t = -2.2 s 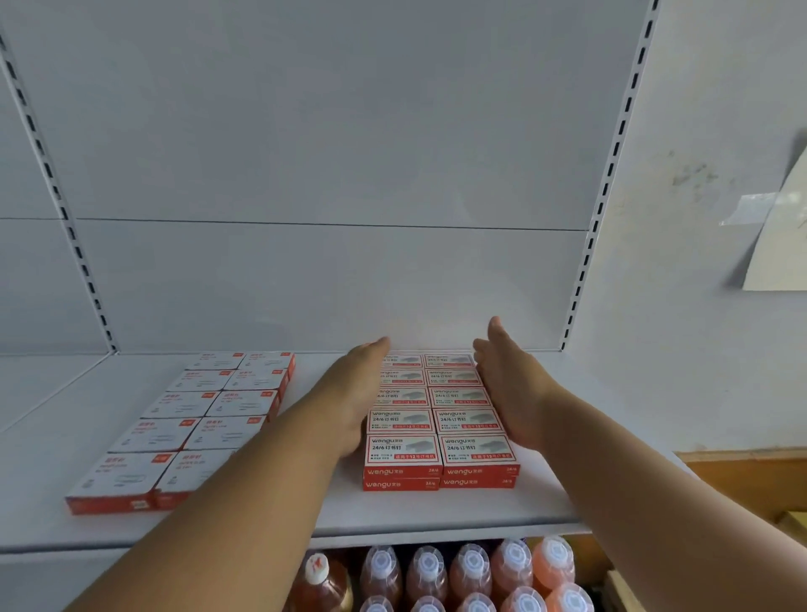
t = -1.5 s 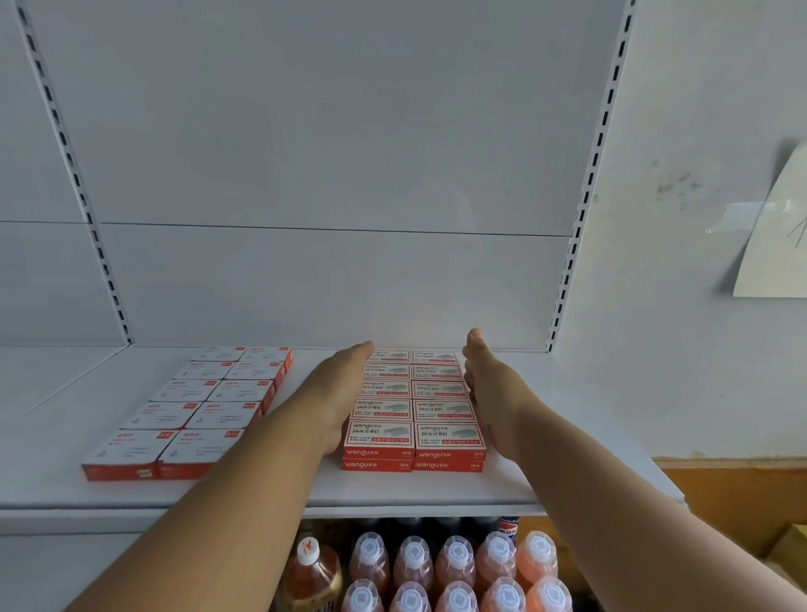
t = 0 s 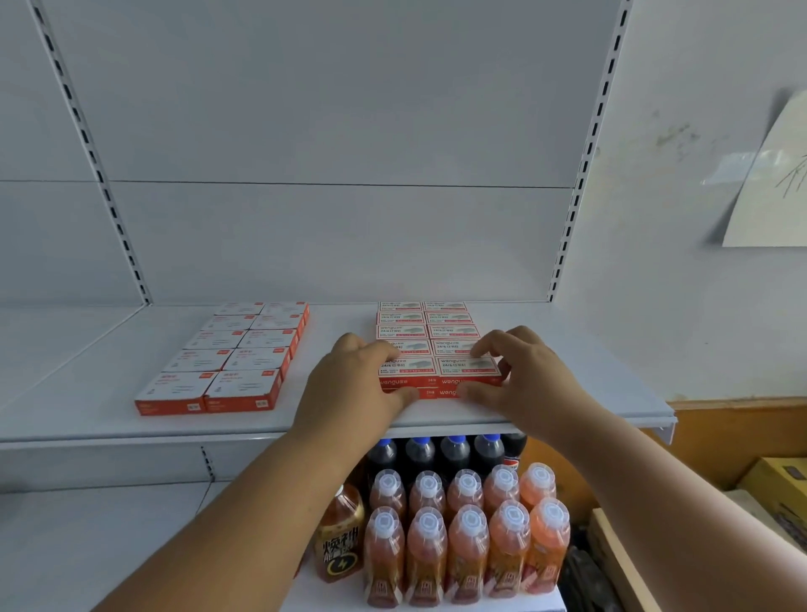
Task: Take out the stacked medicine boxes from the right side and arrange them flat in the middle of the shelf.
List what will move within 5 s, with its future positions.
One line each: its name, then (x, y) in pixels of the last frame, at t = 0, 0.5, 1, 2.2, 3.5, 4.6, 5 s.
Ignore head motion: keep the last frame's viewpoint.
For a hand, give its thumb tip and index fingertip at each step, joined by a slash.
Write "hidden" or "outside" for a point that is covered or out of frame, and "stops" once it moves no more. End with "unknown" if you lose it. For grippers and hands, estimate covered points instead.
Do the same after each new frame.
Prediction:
left hand: (422, 384)/(399, 339) (407, 380)/(381, 368) (408, 382)/(388, 356) (385, 335)/(369, 366) (387, 324)/(376, 350) (385, 302)/(372, 326) (383, 301)/(372, 325)
right hand: (457, 387)/(470, 357) (474, 357)/(503, 387) (467, 381)/(501, 386) (472, 331)/(496, 372) (460, 321)/(482, 349) (455, 299)/(469, 322) (455, 297)/(472, 323)

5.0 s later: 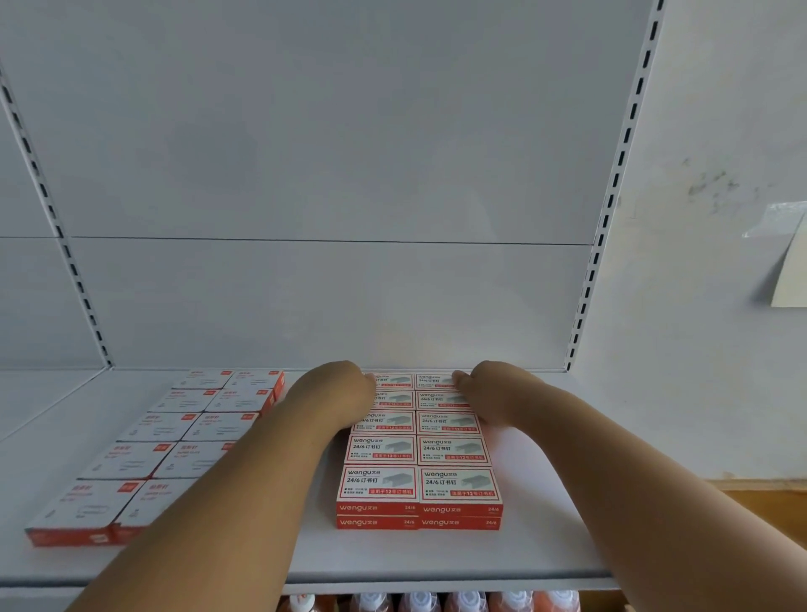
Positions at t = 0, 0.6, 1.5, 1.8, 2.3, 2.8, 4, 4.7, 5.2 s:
left hand: (369, 373)/(355, 401) (375, 358)/(379, 365) (407, 372)/(412, 365) (407, 374)/(413, 361) (404, 372)/(408, 360) (378, 342)/(394, 343) (364, 340)/(380, 351) (366, 347)/(399, 385) (364, 351)/(402, 393)
right hand: (454, 369)/(474, 399) (439, 359)/(450, 375) (424, 376)/(421, 375) (419, 378)/(415, 375) (420, 366)/(419, 370) (479, 317)/(433, 341) (484, 324)/(457, 344) (477, 340)/(445, 379) (462, 345)/(421, 396)

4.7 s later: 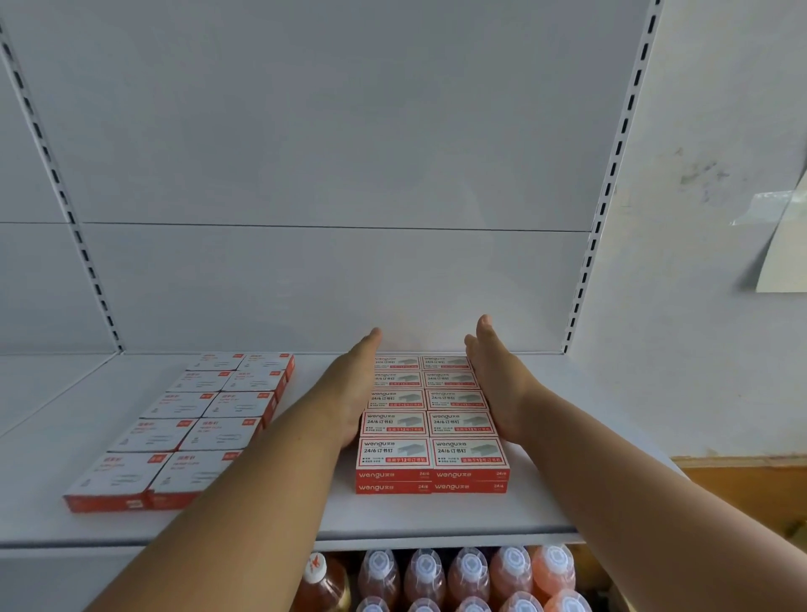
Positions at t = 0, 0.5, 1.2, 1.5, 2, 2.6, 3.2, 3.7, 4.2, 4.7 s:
left hand: (376, 329)/(406, 366) (374, 332)/(409, 373) (374, 338)/(408, 378) (376, 344)/(411, 379) (377, 353)/(380, 365) (374, 376)/(403, 392) (376, 395)/(383, 398) (384, 421)/(374, 415) (391, 465)/(362, 454) (402, 472)/(367, 456)
right hand: (481, 322)/(451, 359) (467, 326)/(427, 375) (476, 337)/(440, 386) (479, 343)/(443, 389) (478, 354)/(448, 401) (489, 370)/(453, 428) (487, 386)/(461, 434) (487, 430)/(478, 425) (476, 464)/(493, 460) (477, 467)/(500, 465)

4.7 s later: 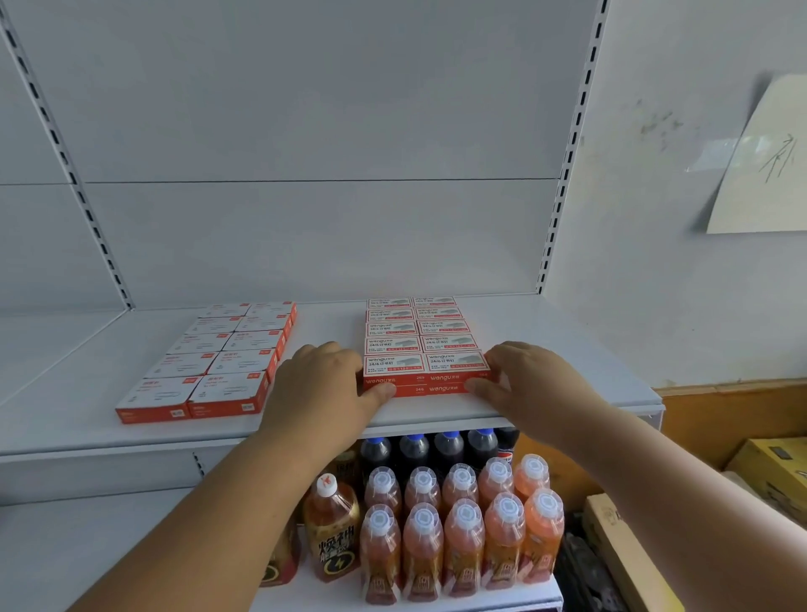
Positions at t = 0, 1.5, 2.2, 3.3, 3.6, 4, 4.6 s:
left hand: (401, 381)/(371, 373) (371, 338)/(360, 365) (380, 327)/(361, 360) (404, 382)/(384, 365) (381, 333)/(365, 372) stops
right hand: (464, 373)/(483, 374) (459, 328)/(480, 363) (455, 320)/(480, 357) (456, 382)/(495, 384) (467, 325)/(490, 368) (461, 328)/(481, 355) (459, 325)/(480, 362)

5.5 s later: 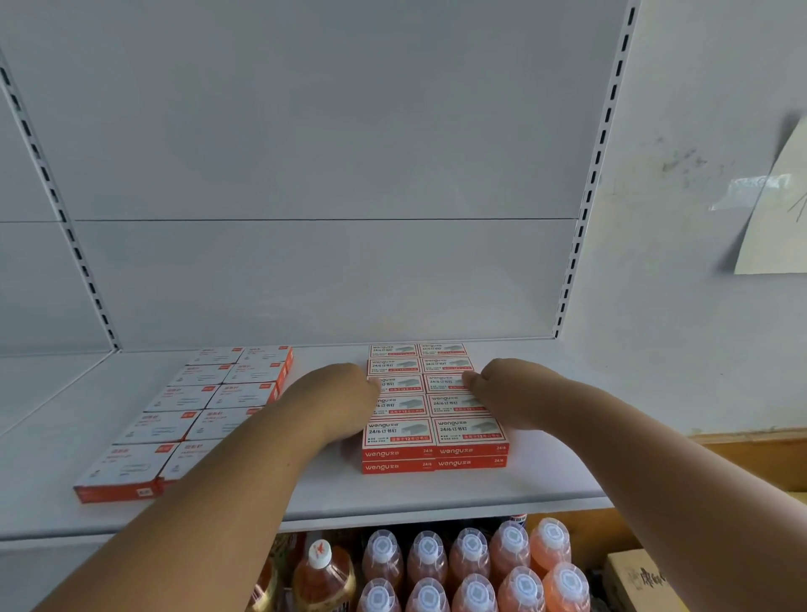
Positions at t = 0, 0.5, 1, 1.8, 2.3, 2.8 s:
left hand: (376, 375)/(364, 403) (376, 375)/(363, 403) (377, 364)/(364, 395) (393, 338)/(390, 322) (397, 348)/(401, 336) (401, 348)/(403, 336)
right hand: (462, 369)/(486, 399) (462, 367)/(486, 400) (459, 355)/(482, 387) (439, 332)/(446, 331) (433, 348)/(432, 337) (431, 345)/(432, 338)

